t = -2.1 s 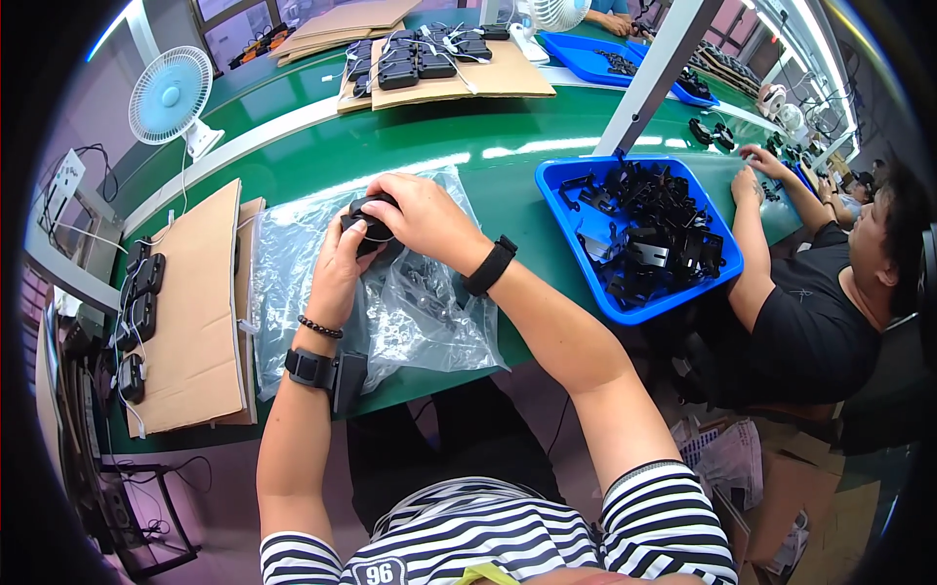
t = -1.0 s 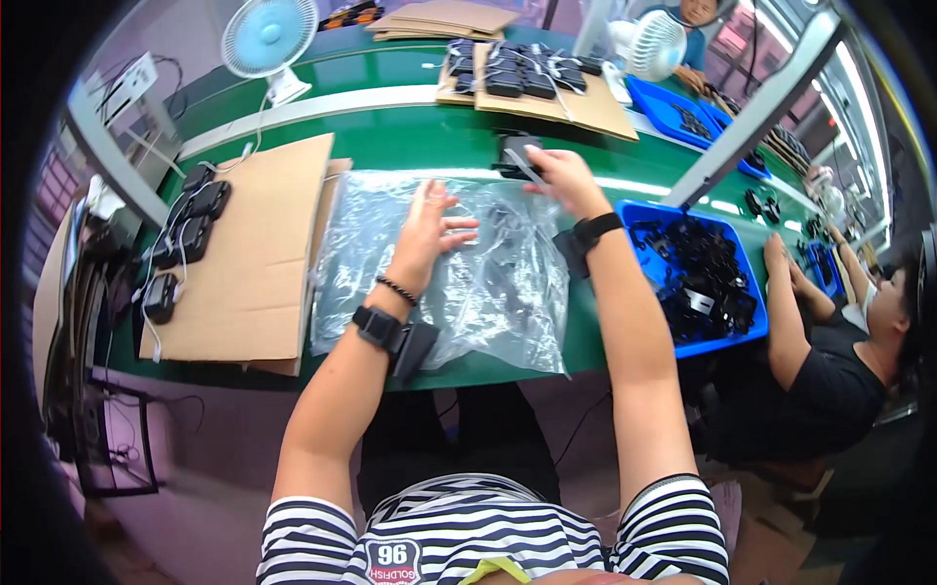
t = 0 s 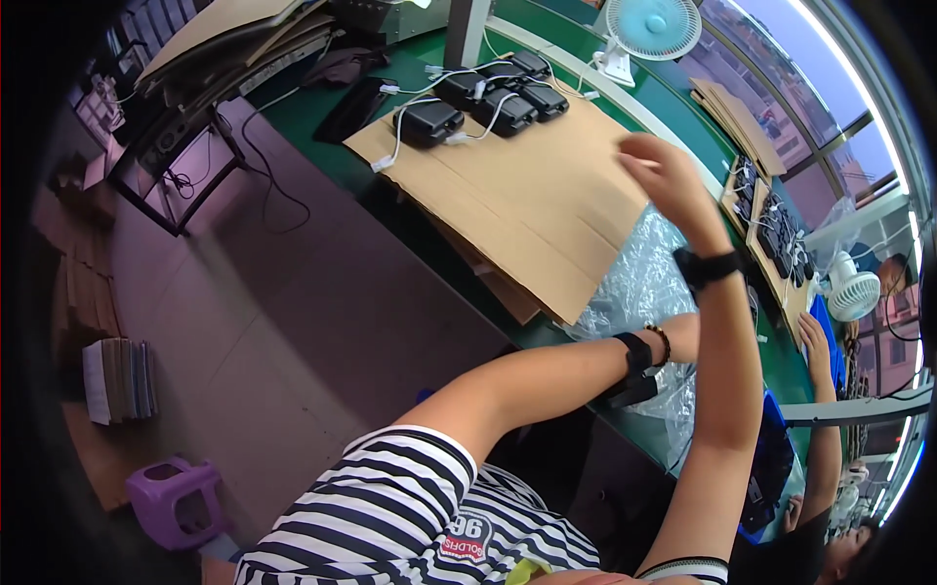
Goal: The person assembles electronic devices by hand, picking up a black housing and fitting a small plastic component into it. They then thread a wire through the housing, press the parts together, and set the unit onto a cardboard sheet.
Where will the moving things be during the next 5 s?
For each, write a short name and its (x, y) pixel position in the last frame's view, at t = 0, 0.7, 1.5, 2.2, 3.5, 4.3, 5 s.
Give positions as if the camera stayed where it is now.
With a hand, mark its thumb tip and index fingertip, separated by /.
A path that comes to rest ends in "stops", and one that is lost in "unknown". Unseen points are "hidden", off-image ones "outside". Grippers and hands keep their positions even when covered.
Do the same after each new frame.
black housing with white wire: (505, 111) (562, 166) (736, 338) (716, 333) (709, 322) stops
black plastic bracket: hidden hidden hidden hidden (807, 447) (728, 335) (724, 336)
left hand: (711, 345)/(708, 339) (703, 353)/(705, 344) (724, 346)/(726, 312) (714, 300)/(721, 321) (711, 297)/(712, 304) (723, 316)/(720, 302) (727, 301)/(720, 296)
right hand: (621, 159)/(621, 142) (561, 187)/(573, 134) (722, 360)/(759, 313) (701, 352)/(747, 321) (805, 456)/(810, 447) (732, 355)/(733, 342) (732, 354)/(733, 345)

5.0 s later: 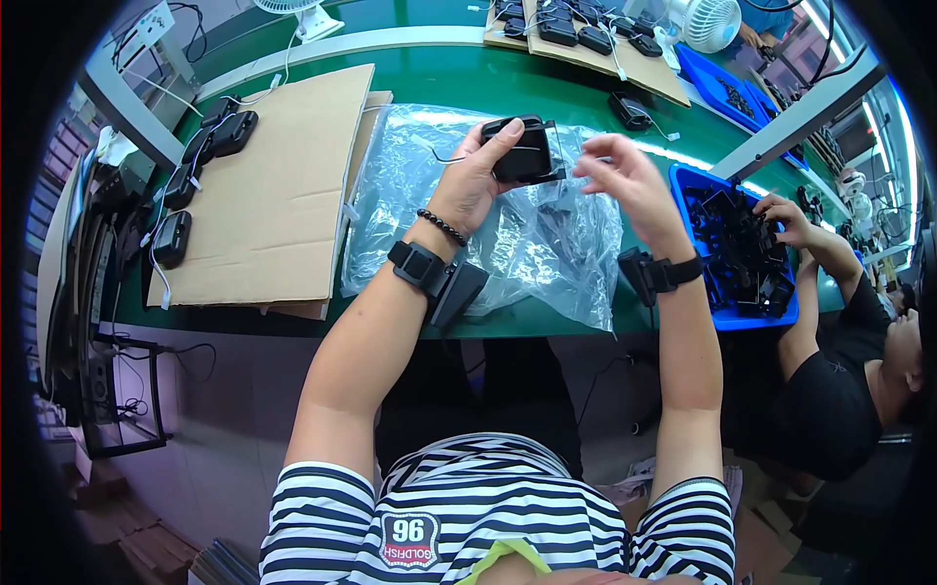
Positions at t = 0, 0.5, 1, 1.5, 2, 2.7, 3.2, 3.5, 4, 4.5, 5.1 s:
black housing with white wire: (517, 151) (512, 153) (508, 151) (513, 147) (518, 148) (492, 152) (486, 159) (491, 149) (501, 160) (505, 156) (512, 150)
black plastic bracket: (552, 155) (544, 159) (540, 161) (540, 156) (545, 158) hidden hidden hidden (525, 190) (528, 177) hidden
left hand: (514, 121)/(518, 121) (512, 128)/(514, 127) (510, 130)/(511, 131) (536, 155)/(512, 129) (547, 165)/(530, 130) (502, 165)/(497, 134) (506, 169)/(504, 139) (503, 160)/(492, 131) (522, 175)/(510, 142) (525, 170)/(510, 137) (535, 165)/(515, 134)
right hand: (581, 164)/(578, 153) (566, 216)/(553, 207) (582, 204)/(569, 195) (558, 129)/(554, 109) (552, 147)/(545, 127) (510, 147)/(525, 140) (494, 153)/(520, 144) (513, 152)/(525, 137) (513, 151)/(536, 151) (519, 151)/(531, 135) (536, 149)/(531, 136)

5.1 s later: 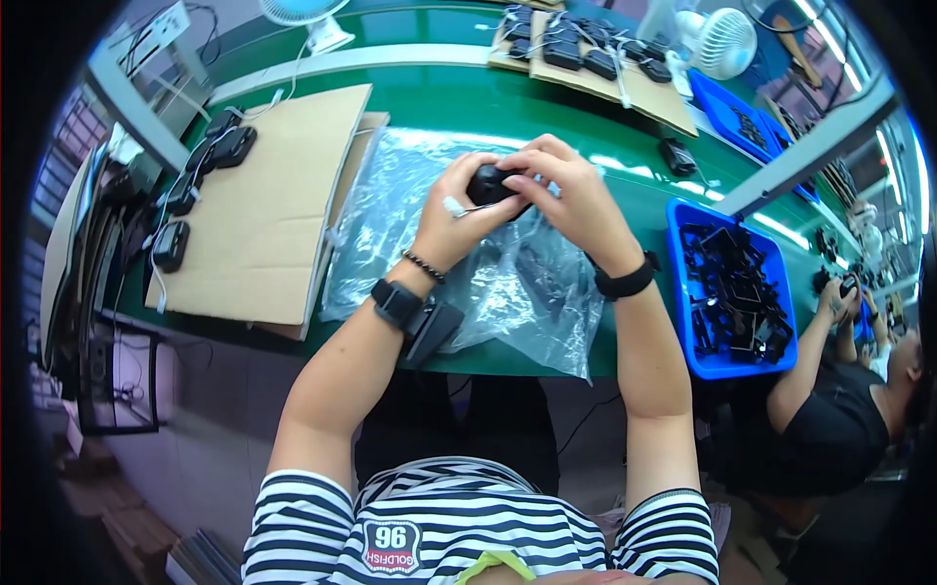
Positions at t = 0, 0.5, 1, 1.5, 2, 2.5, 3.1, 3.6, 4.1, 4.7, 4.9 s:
black plastic bracket: hidden hidden (510, 206) (513, 213) (501, 187) hidden hidden hidden (509, 218) (512, 218) (501, 229)
left hand: (516, 200)/(498, 166) (519, 205)/(506, 167) (509, 200)/(493, 167) (508, 201)/(494, 169) (504, 184)/(482, 159) (509, 186)/(489, 163) (515, 203)/(496, 173) (517, 204)/(501, 172) (508, 205)/(494, 175) (502, 202)/(496, 173) (501, 203)/(492, 173)
right hand: (515, 184)/(510, 170) (510, 180)/(514, 171) (502, 179)/(518, 169) (499, 186)/(514, 170) (494, 192)/(486, 153) (506, 178)/(493, 155) (505, 182)/(517, 168) (505, 190)/(518, 175) (493, 186)/(505, 170) (491, 186)/(497, 164) (482, 184)/(494, 166)

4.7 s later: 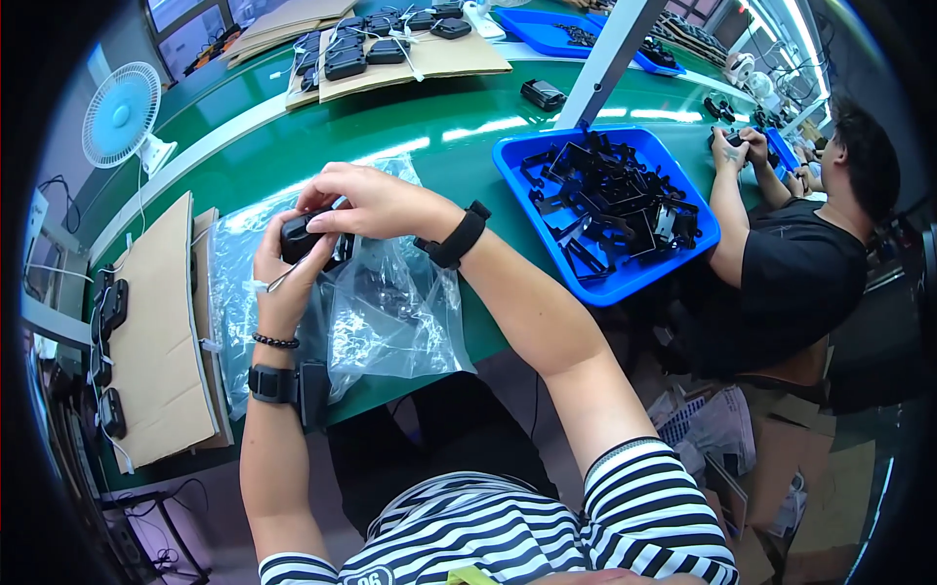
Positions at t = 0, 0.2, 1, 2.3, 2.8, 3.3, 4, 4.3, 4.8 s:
left hand: (327, 238)/(311, 214) (326, 241)/(308, 217) (326, 237)/(309, 215) (341, 237)/(318, 210) (349, 240)/(321, 210) (346, 239)/(319, 210) (341, 238)/(314, 214) (345, 238)/(319, 210) (327, 238)/(307, 214)
right hand: (302, 234)/(303, 208) (297, 235)/(304, 211) (303, 232)/(309, 214) (321, 222)/(314, 206) (324, 225)/(318, 206) (317, 225)/(319, 206) (314, 229)/(310, 212) (318, 221)/(313, 204) (304, 234)/(310, 214)

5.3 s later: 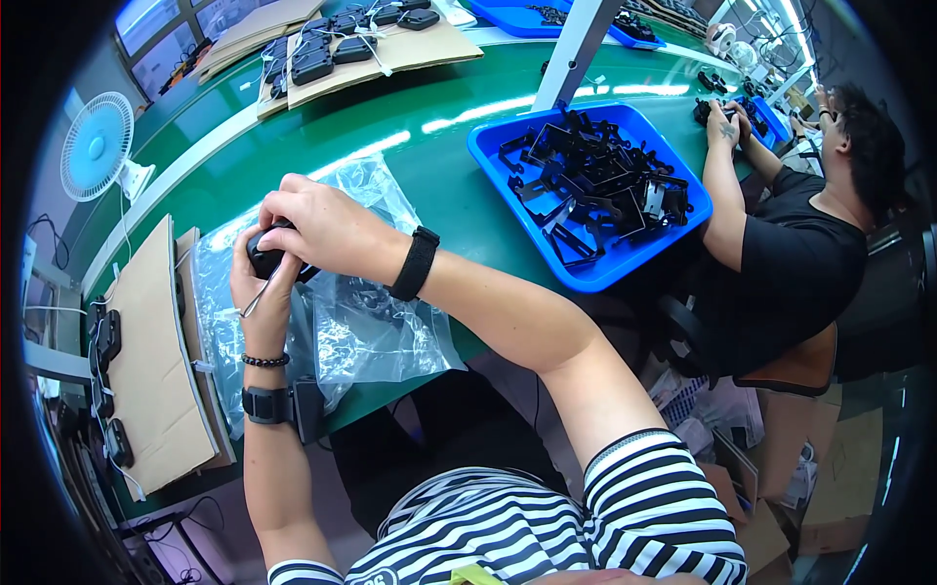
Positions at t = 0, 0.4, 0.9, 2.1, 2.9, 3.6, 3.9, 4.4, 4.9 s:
black housing with white wire: (271, 253) (280, 252) (279, 251) (264, 199) (279, 217) (284, 216) (286, 216) (290, 220) (294, 220)
black plastic bracket: (306, 271) (315, 264) (313, 266) (266, 231) (250, 231) (256, 229) (258, 231) (262, 236) (275, 239)
left hand: (297, 246)/(274, 225) (302, 245)/(278, 222) (299, 244)/(277, 224) (228, 230)/(265, 195) (259, 224)/(264, 213) (267, 222)/(266, 207) (270, 222)/(267, 208) (276, 224)/(272, 216) (297, 222)/(278, 207)
right hand: (268, 244)/(274, 226) (281, 246)/(280, 227) (279, 242)/(280, 224) (285, 211)/(281, 171) (391, 206)/(377, 196) (366, 235)/(371, 202) (352, 241)/(348, 209) (371, 190)/(360, 176) (311, 211)/(300, 197)

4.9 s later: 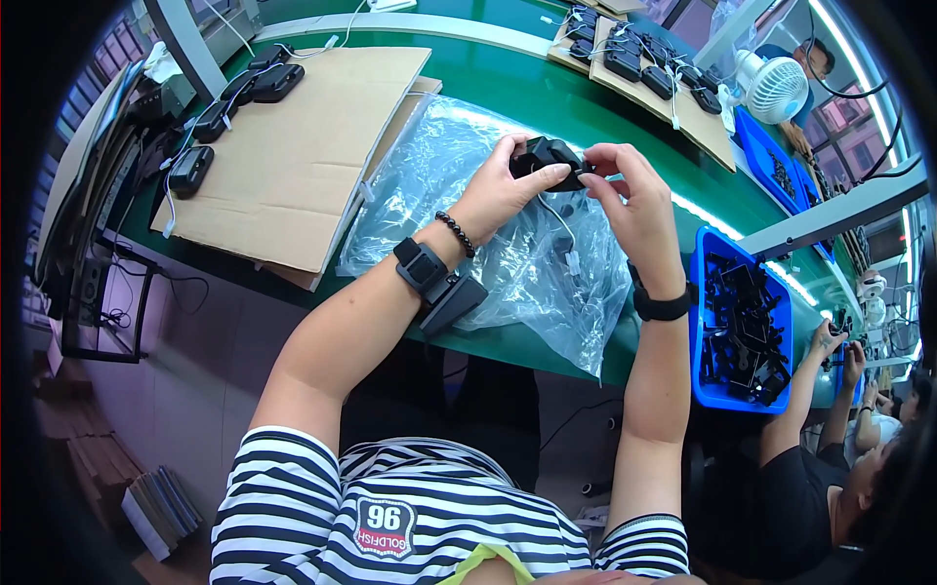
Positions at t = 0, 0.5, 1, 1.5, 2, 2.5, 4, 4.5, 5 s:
black housing with white wire: (552, 164) (548, 162) (547, 162) (547, 161) (539, 160) (538, 163) (530, 164) (543, 154) (539, 156)
left hand: (562, 170)/(541, 141) (564, 173)/(543, 143) (567, 169)/(544, 142) (563, 171)/(542, 144) (551, 174)/(530, 145) (556, 186)/(535, 146) (547, 185)/(522, 140) (553, 170)/(538, 142) (535, 141)/(535, 131)
right hand: (588, 176)/(590, 159) (579, 180)/(580, 162) (583, 177)/(586, 160) (578, 177)/(582, 164) (577, 177)/(581, 161) (565, 172)/(583, 177) (562, 164)/(575, 179) (587, 158)/(589, 162) (555, 170)/(560, 124)

